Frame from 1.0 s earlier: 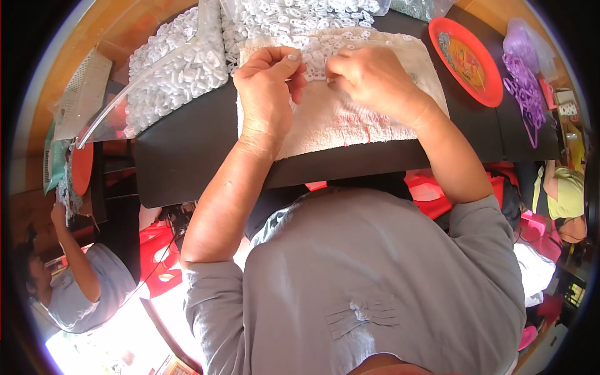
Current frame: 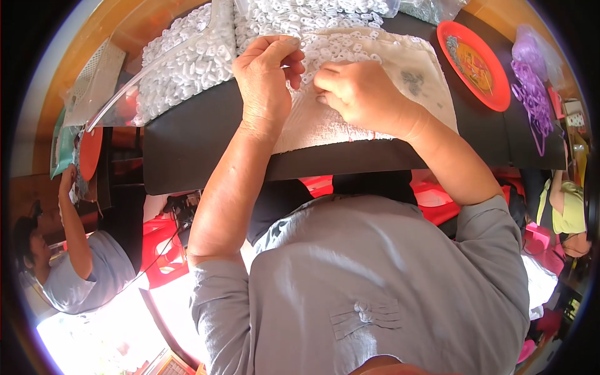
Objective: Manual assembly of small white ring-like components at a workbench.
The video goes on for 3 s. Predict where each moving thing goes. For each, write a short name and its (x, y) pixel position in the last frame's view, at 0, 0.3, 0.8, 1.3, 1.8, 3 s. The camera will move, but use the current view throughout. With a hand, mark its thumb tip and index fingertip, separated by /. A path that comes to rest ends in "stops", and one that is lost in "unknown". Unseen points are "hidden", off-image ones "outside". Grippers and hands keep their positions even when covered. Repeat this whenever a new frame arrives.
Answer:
small white plastic ring piece: hidden (317, 104) (317, 104) (317, 104) (317, 104) (334, 47)
left hand: (291, 41)/(295, 43) (304, 44)/(308, 47) (317, 46)/(321, 52) (318, 52)/(322, 57) (301, 44)/(304, 49) (303, 44)/(307, 51)
right hand: (327, 95)/(331, 91) (335, 50)/(337, 45) (335, 43)/(333, 46) (335, 49)/(336, 45) (332, 44)/(331, 43) (339, 59)/(335, 57)

